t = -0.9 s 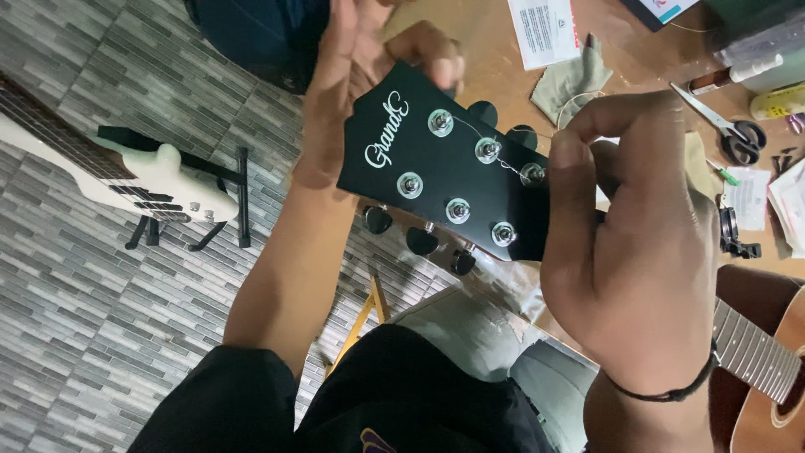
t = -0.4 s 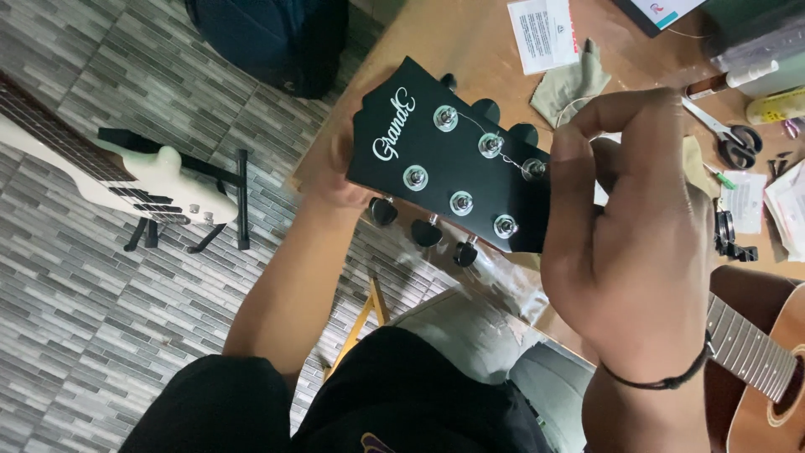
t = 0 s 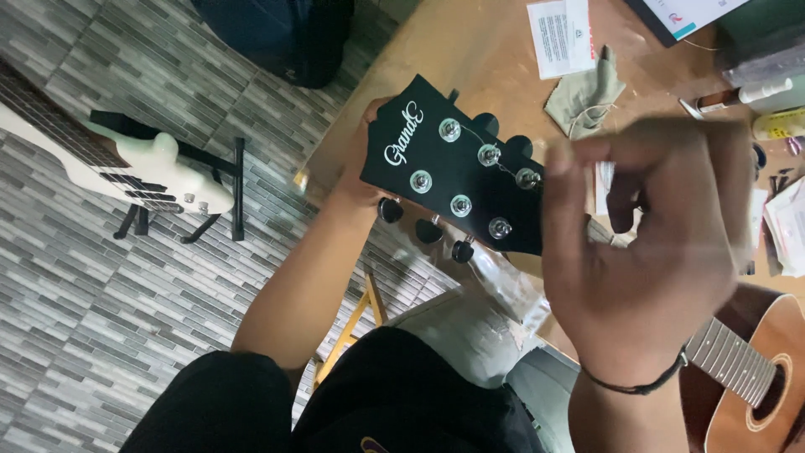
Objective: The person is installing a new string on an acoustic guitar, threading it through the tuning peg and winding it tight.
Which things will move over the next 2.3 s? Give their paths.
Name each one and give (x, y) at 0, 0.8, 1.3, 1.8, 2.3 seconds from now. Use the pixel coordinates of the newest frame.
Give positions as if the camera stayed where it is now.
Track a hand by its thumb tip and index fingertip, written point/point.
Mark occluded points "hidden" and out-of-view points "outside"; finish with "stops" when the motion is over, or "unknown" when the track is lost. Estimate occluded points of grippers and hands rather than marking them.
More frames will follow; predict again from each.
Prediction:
acoustic guitar with black headstock: (475, 180) (463, 173) (464, 175) (465, 176) (457, 171)
thin metal guitar string: (503, 169) (472, 150) (469, 152) (468, 148) (452, 149)
left hand: (419, 116)/(424, 128) (410, 166)/(431, 142) (422, 126)/(429, 151) (420, 142)/(436, 139) (423, 127)/(422, 145)
right hand: (563, 136)/(578, 174) (482, 154)/(504, 164) (477, 162)/(498, 175) (482, 144)/(498, 173) (471, 154)/(479, 171)

